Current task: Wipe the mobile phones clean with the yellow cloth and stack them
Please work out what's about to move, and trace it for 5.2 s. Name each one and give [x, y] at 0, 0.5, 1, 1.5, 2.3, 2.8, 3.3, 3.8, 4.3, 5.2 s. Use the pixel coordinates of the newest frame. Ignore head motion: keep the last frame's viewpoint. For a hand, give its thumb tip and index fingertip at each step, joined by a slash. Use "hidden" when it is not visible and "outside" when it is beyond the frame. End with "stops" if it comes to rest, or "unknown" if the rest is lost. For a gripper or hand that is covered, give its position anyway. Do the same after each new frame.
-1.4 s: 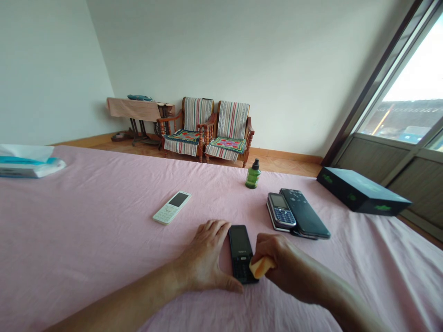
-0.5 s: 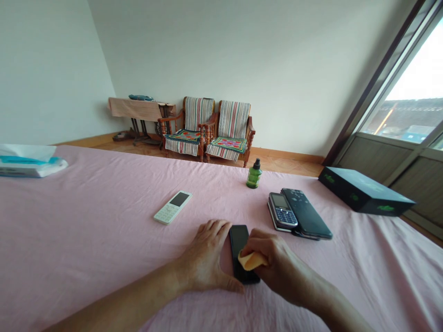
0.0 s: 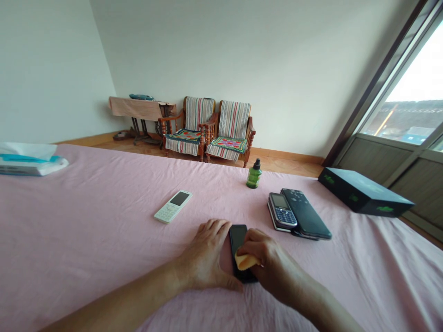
yellow cloth: [246, 262] [250, 270] [251, 269] [256, 268] [252, 248] [251, 261] [247, 253] [245, 243] [244, 251] [269, 262]
left hand: [243, 291]/[240, 232] [243, 293]/[239, 230] [242, 291]/[238, 231] [242, 291]/[239, 229] [241, 286]/[236, 228] [243, 279]/[242, 235] [240, 254]/[241, 236] [235, 244]/[234, 246] [233, 247]/[232, 250] [243, 288]/[238, 220]
right hand: [258, 265]/[239, 273] [258, 271]/[242, 279] [260, 274]/[243, 284] [264, 273]/[248, 281] [260, 249]/[244, 250] [258, 260]/[244, 266] [245, 248]/[236, 251] [251, 251]/[238, 248] [244, 253]/[238, 252] [274, 261]/[258, 275]

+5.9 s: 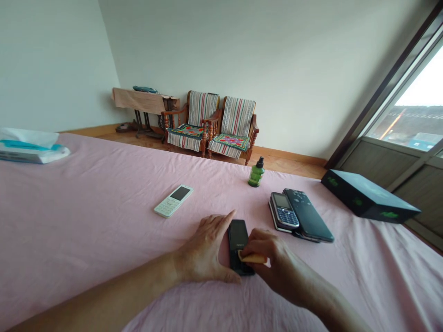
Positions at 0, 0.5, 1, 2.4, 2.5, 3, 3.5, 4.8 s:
right hand: [251, 260]/[245, 273] [251, 259]/[239, 270] [253, 262]/[241, 272] [247, 262]/[232, 269] [247, 262]/[231, 269] [250, 261]/[237, 271] [251, 260]/[238, 269] [245, 258]/[235, 267]

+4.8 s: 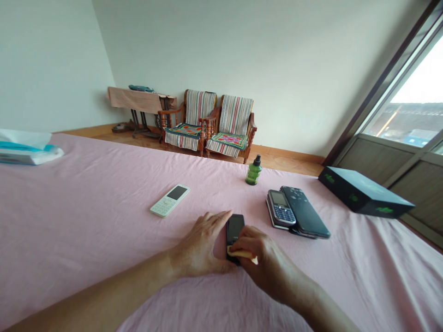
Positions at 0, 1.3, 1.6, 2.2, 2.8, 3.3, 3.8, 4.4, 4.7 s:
yellow cloth: [242, 254] [242, 254] [246, 255] [243, 255] [259, 254] [258, 254] [245, 258] [245, 257] [262, 253]
right hand: [242, 256]/[232, 265] [246, 257]/[236, 268] [247, 256]/[238, 268] [244, 258]/[232, 268] [262, 261]/[250, 269] [258, 262]/[247, 271] [247, 261]/[238, 272] [247, 262]/[236, 271] [265, 260]/[254, 267]

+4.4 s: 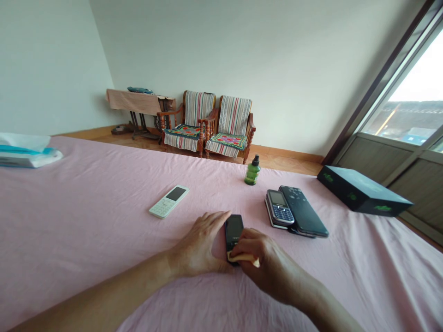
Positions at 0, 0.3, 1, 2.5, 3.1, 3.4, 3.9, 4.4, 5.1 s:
yellow cloth: [243, 257] [260, 253] [256, 257] [235, 262] [256, 258] [257, 261] [251, 261] [254, 259] [257, 259]
right hand: [245, 262]/[234, 271] [263, 260]/[252, 267] [256, 264]/[246, 274] [244, 261]/[237, 276] [259, 264]/[246, 274] [264, 265]/[248, 276] [256, 269]/[243, 280] [255, 267]/[243, 280] [261, 267]/[245, 279]

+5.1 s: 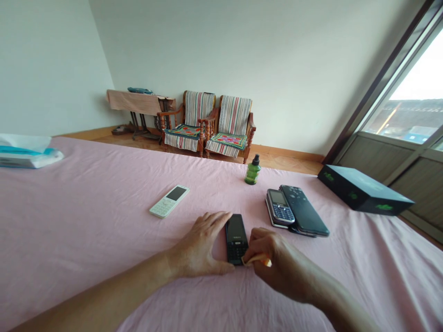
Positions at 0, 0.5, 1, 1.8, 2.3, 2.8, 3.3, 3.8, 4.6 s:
yellow cloth: [258, 258] [263, 258] [266, 255] [257, 249] [260, 258] [259, 255] [260, 256] [259, 244] [258, 232]
left hand: [232, 274]/[235, 216] [231, 274]/[234, 216] [232, 274]/[235, 216] [233, 274]/[234, 217] [233, 275]/[234, 217] [233, 275]/[234, 217] [233, 275]/[234, 217] [229, 272]/[234, 216] [225, 258]/[234, 204]
right hand: [261, 267]/[246, 278] [270, 266]/[255, 277] [268, 259]/[256, 268] [261, 254]/[248, 265] [263, 263]/[251, 274] [264, 261]/[253, 274] [263, 261]/[251, 272] [263, 249]/[248, 253] [257, 233]/[247, 232]

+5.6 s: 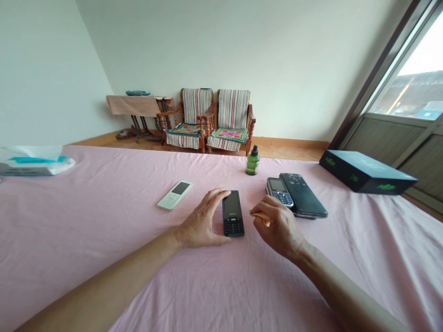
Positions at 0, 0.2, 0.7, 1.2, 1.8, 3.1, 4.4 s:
yellow cloth: [260, 217] [257, 220] [256, 220] [257, 219] [257, 220] [239, 238] [236, 240]
black keypad phone: [233, 214] [232, 214] [232, 218] [233, 219] [235, 223] [231, 223] [231, 224]
left hand: [231, 240]/[232, 194] [229, 240]/[232, 194] [225, 245]/[231, 198] [224, 248]/[229, 197] [226, 253]/[232, 201] [227, 251]/[232, 206] [229, 251]/[232, 208]
right hand: [260, 218]/[251, 219] [257, 221]/[248, 223] [255, 222]/[245, 223] [255, 223]/[246, 222] [256, 223]/[245, 223] [249, 240]/[234, 244] [242, 241]/[230, 247]

